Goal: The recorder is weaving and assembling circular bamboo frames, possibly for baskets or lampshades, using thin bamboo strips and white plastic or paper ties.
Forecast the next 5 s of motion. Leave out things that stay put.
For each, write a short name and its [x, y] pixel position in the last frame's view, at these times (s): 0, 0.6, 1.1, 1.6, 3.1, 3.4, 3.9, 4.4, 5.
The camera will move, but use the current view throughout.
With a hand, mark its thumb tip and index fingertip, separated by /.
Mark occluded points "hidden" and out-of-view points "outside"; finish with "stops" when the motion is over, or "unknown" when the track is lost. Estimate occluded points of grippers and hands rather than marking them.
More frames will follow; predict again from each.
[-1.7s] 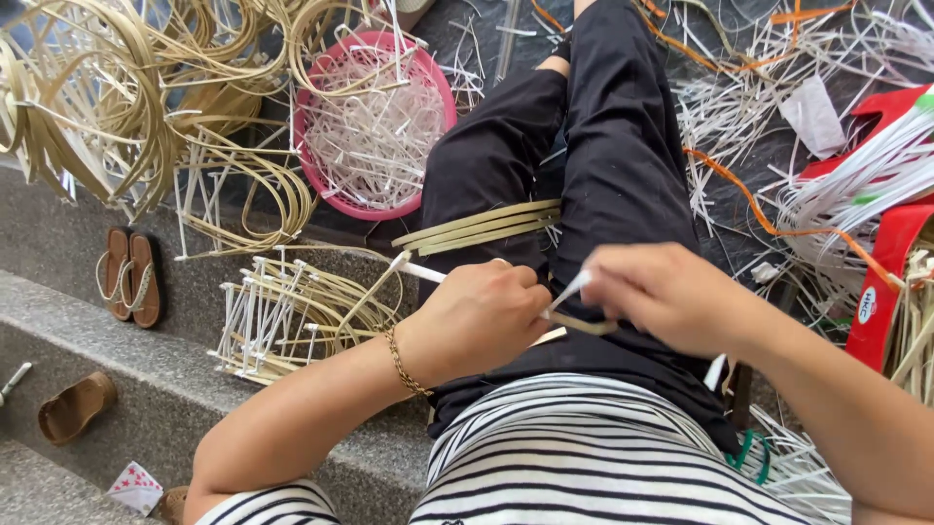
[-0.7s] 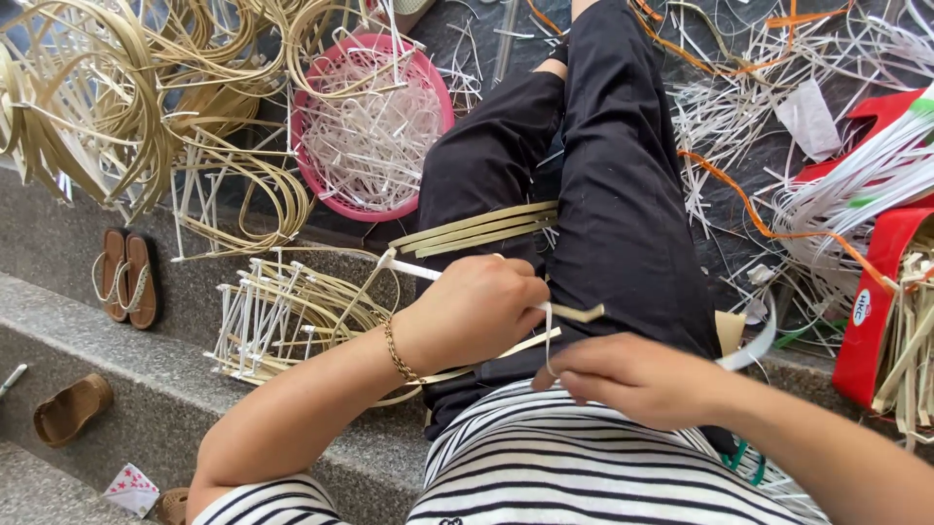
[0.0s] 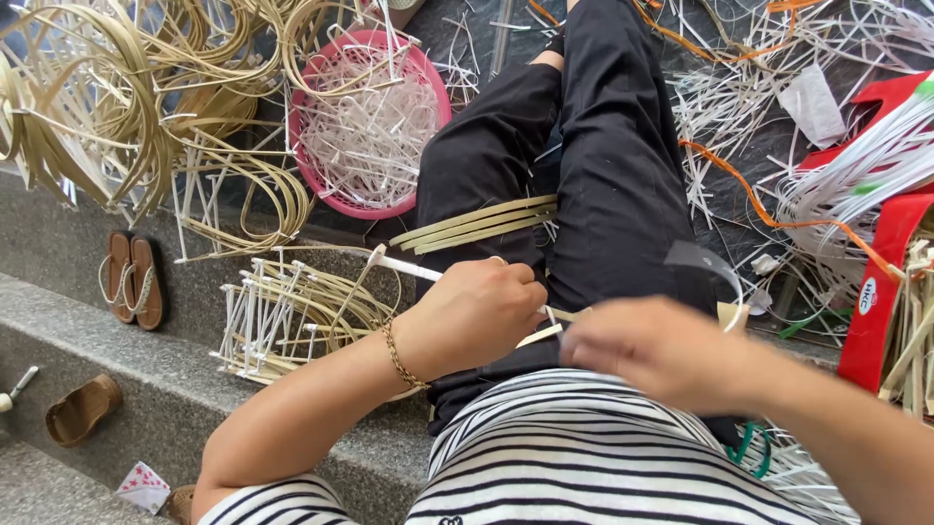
bamboo loop frame with white-wrapped crossbar: [385, 268] [396, 276] [383, 271] [378, 272] [386, 383] [387, 363] [382, 355] [372, 364] [371, 296]
white binding strip: [700, 260] [568, 298] [576, 299] [556, 334] [452, 147] [537, 185] [468, 233] [441, 227] [508, 196]
left hand: [543, 323]/[524, 319] [547, 337]/[531, 330] [553, 327]/[532, 319] [550, 318]/[528, 316] [484, 237]/[488, 225] [483, 269]/[490, 257] [504, 308]/[494, 281] [467, 314]/[472, 318] [511, 286]/[511, 277]
right hand: [578, 337]/[576, 342] [583, 285]/[589, 293] [592, 303]/[587, 308] [582, 355]/[572, 355] [526, 315]/[517, 305] [522, 282]/[504, 261] [508, 306]/[491, 283] [502, 317]/[487, 306] [511, 279]/[513, 272]

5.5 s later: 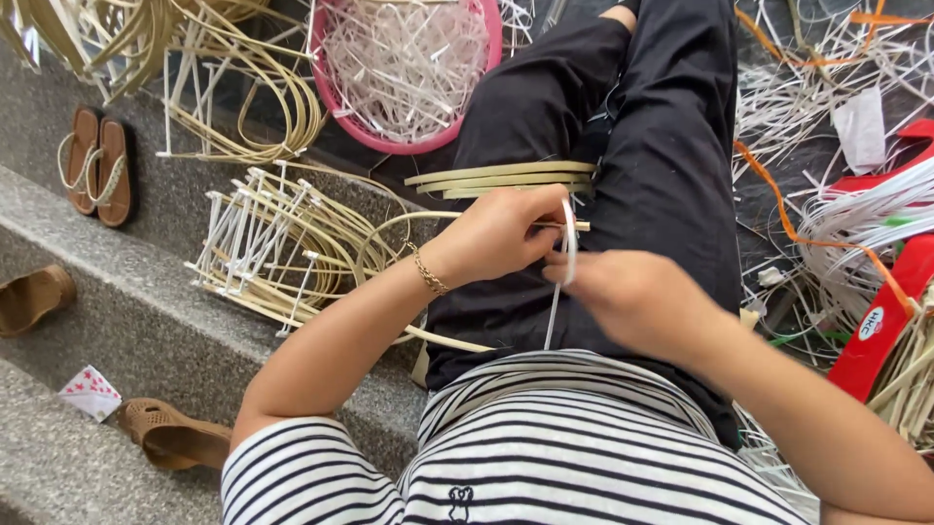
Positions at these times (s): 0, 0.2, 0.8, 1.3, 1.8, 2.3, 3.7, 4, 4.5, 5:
bamboo loop frame with white-wrapped crossbar: [397, 233] [397, 226] [412, 229] [404, 234] [406, 240] [401, 253] [397, 248] [401, 259] [387, 261] [442, 330]
white binding strip: [569, 241] [549, 289] [667, 220] [622, 301] [631, 276] [610, 241] [601, 265] [614, 257] [570, 266] [542, 262]
left hand: [558, 240]/[563, 226] [567, 245]/[569, 239] [583, 261]/[599, 247] [607, 275]/[598, 267] [587, 266]/[586, 261] [600, 295]/[597, 283] [597, 283]/[584, 266] [588, 273]/[585, 258] [554, 268]/[576, 253] [522, 236]/[552, 217]
right hand: [580, 285]/[561, 265] [611, 226]/[591, 243] [630, 280]/[624, 279] [618, 268]/[600, 282] [618, 304]/[615, 289] [616, 253]/[582, 262] [603, 263]/[596, 257] [611, 242]/[609, 237] [563, 277]/[563, 265] [669, 297]/[658, 295]

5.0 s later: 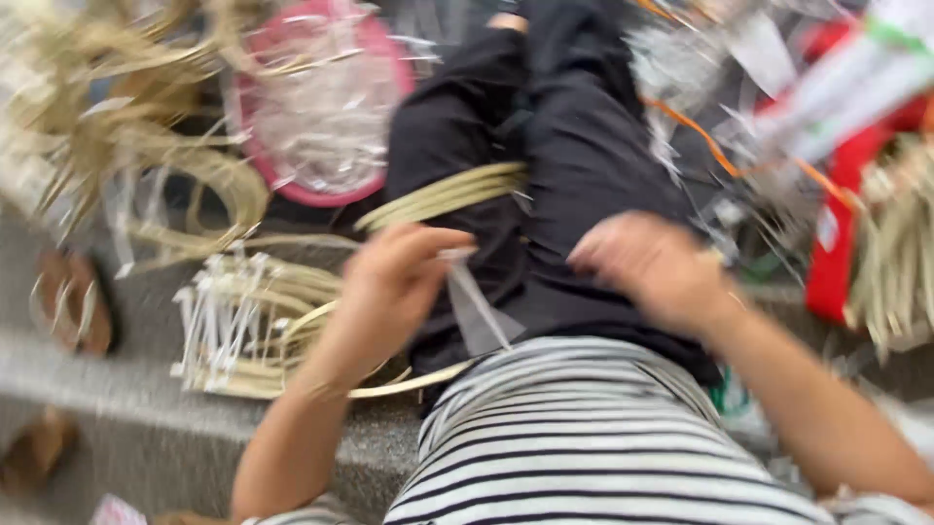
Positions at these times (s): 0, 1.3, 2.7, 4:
bamboo loop frame with white-wrapped crossbar: [387, 372] [582, 117] hidden hidden
white binding strip: [464, 277] [571, 160] hidden hidden
long flat bamboo strip: [452, 204] [452, 204] [396, 232] [435, 287]
left hand: [439, 259]/[459, 233] [525, 202]/[518, 187] [485, 183]/[486, 184] [434, 139]/[420, 75]
right hand: [604, 269]/[597, 269] [623, 324]/[642, 261] [776, 197]/[779, 181] [506, 287]/[492, 260]

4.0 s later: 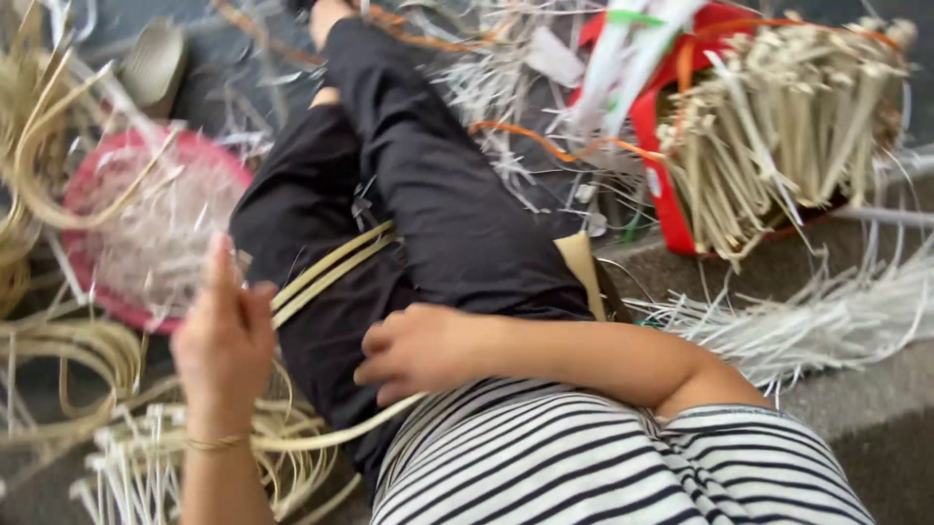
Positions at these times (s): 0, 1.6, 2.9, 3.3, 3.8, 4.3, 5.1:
long flat bamboo strip: [314, 440] outside outside [192, 516] outside [171, 524] outside
short bamboo stick with bent ends: hidden hidden [376, 269] [369, 265] [377, 361] [411, 361] [369, 392]
left hand: [261, 291]/[217, 244] [81, 382]/[94, 350] [372, 415]/[331, 369] [361, 369]/[325, 390] [301, 378]/[246, 340] [319, 394]/[314, 372] [293, 379]/[290, 358]

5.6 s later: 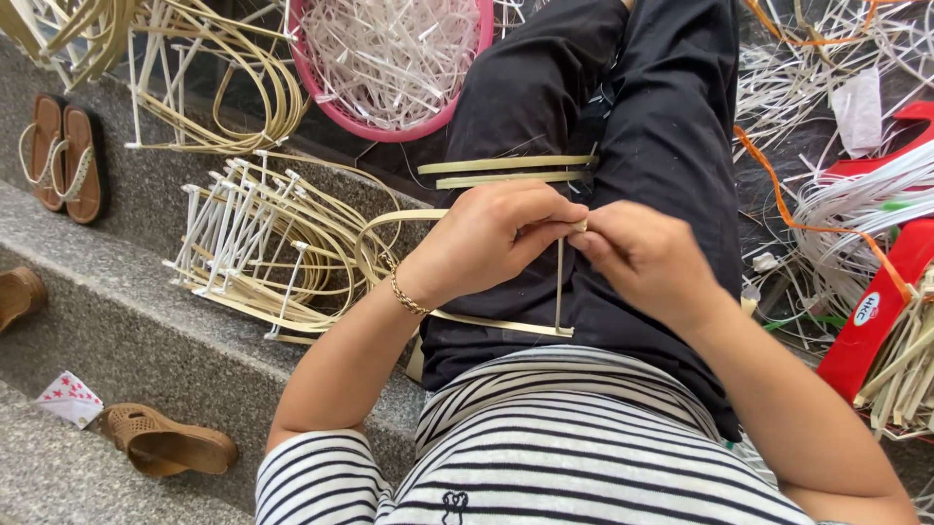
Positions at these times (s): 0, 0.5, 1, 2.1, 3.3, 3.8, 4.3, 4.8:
long flat bamboo strip: [362, 242] [357, 241] [421, 197] [432, 182] [358, 252] [354, 255] [351, 264] [352, 266]
short bamboo stick with bent ends: [560, 280] [560, 282] [581, 265] [574, 248] [552, 288] [551, 294] [552, 306] [549, 302]
long white binding strip: hidden hidden hidden hidden [653, 89] [644, 128] [638, 106] [592, 152]
left hand: [569, 229]/[579, 214] [571, 229]/[579, 219] [569, 209]/[582, 195] [553, 193]/[562, 180] [562, 231]/[566, 220] [571, 237]/[578, 221] [581, 252]/[588, 224] [572, 248]/[572, 241]
right hand: [573, 241]/[578, 239] [586, 235]/[595, 214] [585, 216]/[600, 201] [895, 203]/[893, 200] [826, 253]/[798, 250] [612, 256]/[610, 246] [607, 213]/[605, 205] [596, 263]/[598, 272]

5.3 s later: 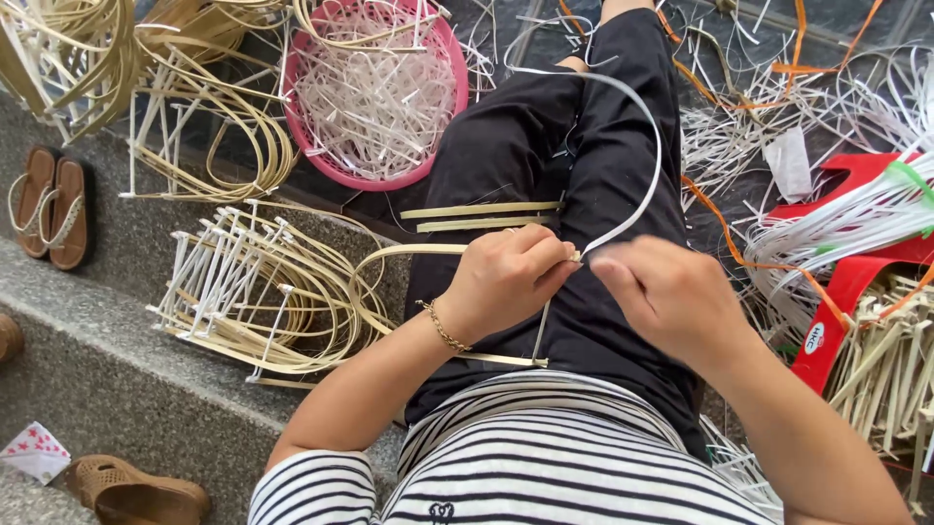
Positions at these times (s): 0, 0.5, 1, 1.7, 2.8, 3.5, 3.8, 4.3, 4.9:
long flat bamboo strip: [355, 277] [358, 300] [378, 344] [352, 302] [364, 346] [350, 296] [340, 306] [351, 301] [352, 284]
short bamboo stick with bent ends: [546, 314] [549, 327] [542, 314] [552, 313] [533, 307] [529, 302] [528, 299] [542, 304] [535, 303]
long white binding strip: [655, 153] [550, 130] [542, 158] [541, 172] [545, 165] [703, 233] [700, 192] [577, 134] [628, 306]
left hand: [576, 267]/[565, 259] [571, 295]/[563, 286] [552, 264]/[553, 263] [555, 294]/[560, 268] [530, 257]/[531, 244] [528, 252]/[521, 244] [535, 253]/[513, 241] [535, 260]/[538, 252] [524, 257]/[526, 245]
right hand: [602, 261]/[608, 256] [553, 245]/[569, 259] [548, 299]/[543, 284] [567, 285]/[564, 290] [540, 280]/[545, 260] [818, 212]/[792, 220] [649, 235]/[636, 254] [542, 223]/[545, 227] [570, 220]/[562, 254]

